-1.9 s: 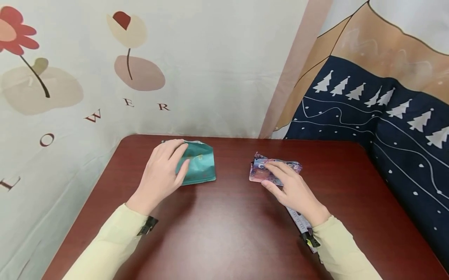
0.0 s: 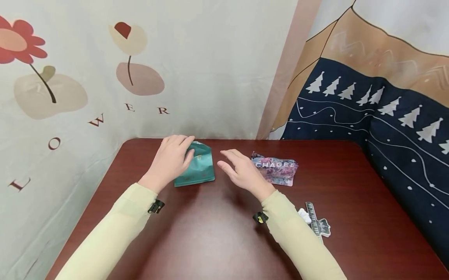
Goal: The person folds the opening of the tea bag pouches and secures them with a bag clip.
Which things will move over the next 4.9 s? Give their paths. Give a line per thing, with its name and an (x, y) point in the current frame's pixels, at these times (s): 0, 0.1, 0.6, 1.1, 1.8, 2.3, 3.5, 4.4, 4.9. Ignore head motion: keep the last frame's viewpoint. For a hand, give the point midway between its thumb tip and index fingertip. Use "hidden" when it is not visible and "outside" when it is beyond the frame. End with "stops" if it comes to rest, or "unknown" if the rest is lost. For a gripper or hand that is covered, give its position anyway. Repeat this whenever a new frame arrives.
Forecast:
right hand: (213, 157) (213, 156) (206, 154) (201, 150) (200, 151) (200, 150) (199, 148) (197, 149) (195, 151)

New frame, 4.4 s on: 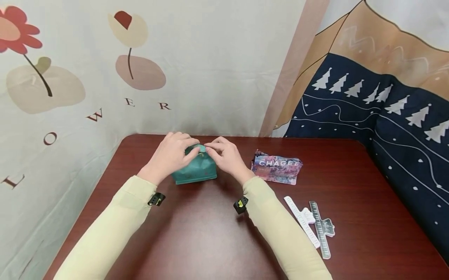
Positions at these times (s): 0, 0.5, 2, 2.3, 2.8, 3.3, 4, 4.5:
right hand: (199, 147) (197, 149) (204, 150) (209, 154) (217, 159) (228, 164) (251, 172) (268, 180)

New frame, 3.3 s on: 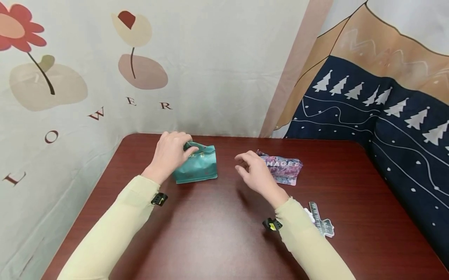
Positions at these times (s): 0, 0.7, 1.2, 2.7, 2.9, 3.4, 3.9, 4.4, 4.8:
pale purple bag clip: (309, 216) (309, 216) (309, 216) (309, 216) (309, 216) (304, 220) (303, 219) (300, 218) (293, 213)
right hand: (229, 164) (252, 172) (268, 180) (296, 208) (296, 210) (299, 214) (297, 215) (293, 214) (289, 210)

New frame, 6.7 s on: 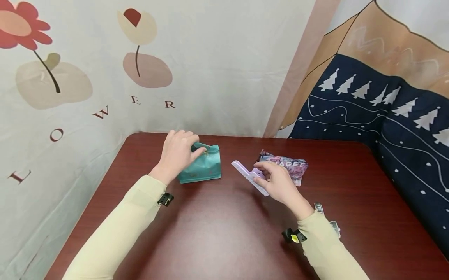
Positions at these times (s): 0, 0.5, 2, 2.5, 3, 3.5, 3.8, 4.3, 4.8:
pale purple bag clip: (252, 177) (239, 163) (232, 154) (232, 151) (235, 150) (233, 150) (230, 150) stops
right hand: (247, 174) (236, 164) (227, 153) (230, 151) (232, 149) (229, 150) (226, 150) stops

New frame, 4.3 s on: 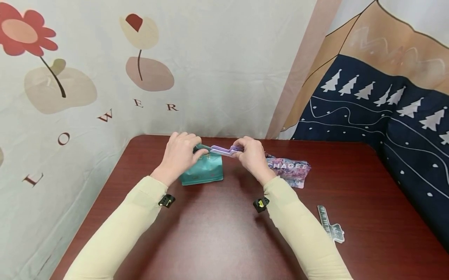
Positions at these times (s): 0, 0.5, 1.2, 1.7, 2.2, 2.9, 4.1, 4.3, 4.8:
pale purple bag clip: (230, 152) (230, 152) (226, 151) (226, 151) (226, 152) (221, 151) (220, 151) (219, 150) (217, 149)
left hand: (197, 150) (195, 149) (197, 149) (194, 149) (192, 148) (193, 148) (186, 151) stops
right hand: (226, 152) (225, 152) (222, 152) (221, 151) (220, 152) (217, 150) (216, 149) stops

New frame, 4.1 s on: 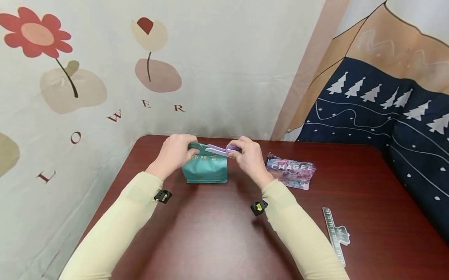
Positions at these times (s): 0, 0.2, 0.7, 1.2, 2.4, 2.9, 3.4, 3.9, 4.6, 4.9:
pale purple bag clip: (226, 151) (224, 151) (222, 150) (219, 149) (217, 148) (217, 147) (217, 147) (215, 145) stops
right hand: (221, 150) (220, 149) (218, 149) (215, 147) (213, 146) (213, 146) (213, 145) (211, 144) stops

